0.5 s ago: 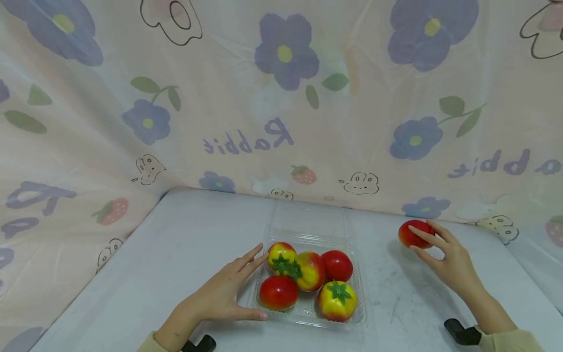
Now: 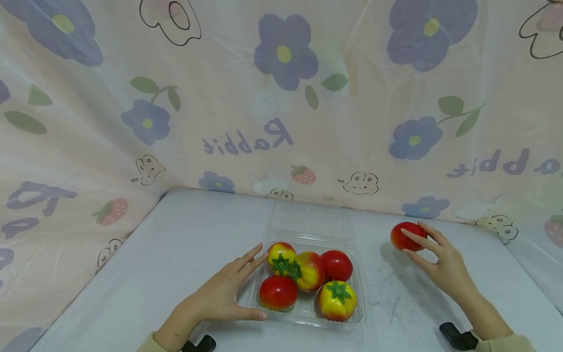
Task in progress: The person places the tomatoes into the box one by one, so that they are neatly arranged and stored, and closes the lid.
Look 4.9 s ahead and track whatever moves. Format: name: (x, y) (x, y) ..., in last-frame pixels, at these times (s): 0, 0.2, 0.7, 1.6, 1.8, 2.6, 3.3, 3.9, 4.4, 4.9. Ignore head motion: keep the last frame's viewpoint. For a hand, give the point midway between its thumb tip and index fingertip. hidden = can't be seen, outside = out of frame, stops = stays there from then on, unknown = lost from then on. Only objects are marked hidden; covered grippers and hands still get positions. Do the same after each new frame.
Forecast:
red tomato: (407, 237) (404, 237) (397, 237) (376, 242) (371, 244) (353, 253) (341, 267) (331, 288) (321, 295) (309, 300)
right hand: (410, 246) (408, 247) (400, 248) (380, 254) (376, 256) (359, 267) (347, 283) (338, 301) (326, 308) (311, 303)

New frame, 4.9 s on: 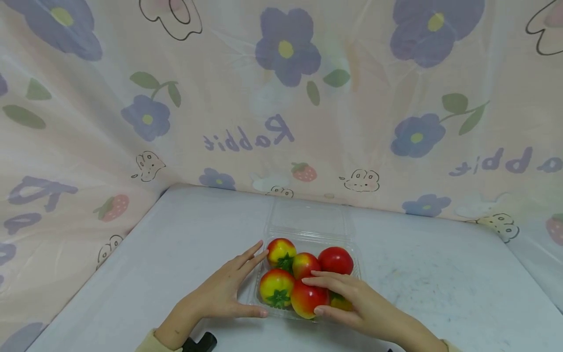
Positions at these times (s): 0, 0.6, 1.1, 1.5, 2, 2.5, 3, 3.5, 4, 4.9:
red tomato: (310, 297) (311, 297) (309, 297) (306, 291) (306, 286) (309, 290) stops
right hand: (312, 300) (315, 301) (303, 303) (296, 303) (297, 311) (306, 320) (307, 307) (309, 306) (321, 290) (350, 250)

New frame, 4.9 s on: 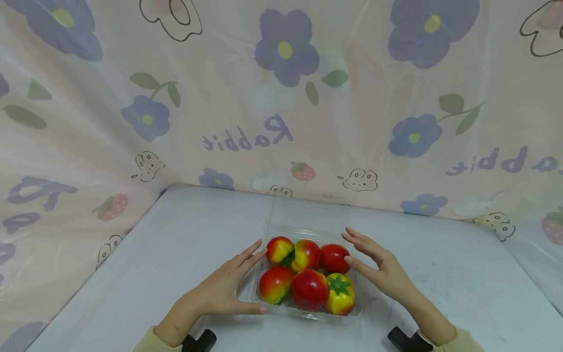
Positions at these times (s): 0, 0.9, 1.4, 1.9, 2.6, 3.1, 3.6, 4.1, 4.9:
clear plastic box with hinged lid: (309, 261) (309, 261) (309, 261) (309, 261) (309, 261) (309, 258) (308, 255) (309, 250) (310, 250)
right hand: (348, 248) (358, 222) (357, 221) (354, 222) (354, 221) (356, 216) (356, 211) (361, 207) (369, 208)

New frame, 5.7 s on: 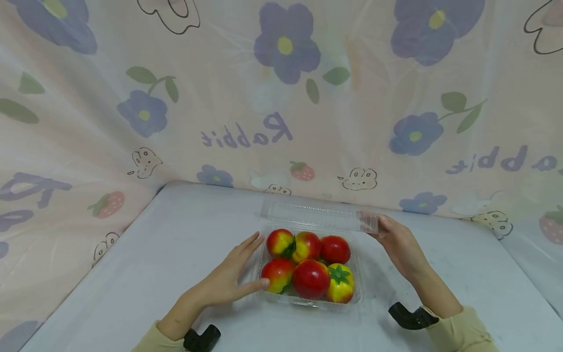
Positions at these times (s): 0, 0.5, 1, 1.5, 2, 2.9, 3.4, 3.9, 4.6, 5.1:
left hand: (268, 260) (257, 232) (263, 238) (264, 246) (261, 253) (260, 268) stops
right hand: (373, 216) (373, 227) (368, 242) (368, 254) (369, 263) (368, 278) stops

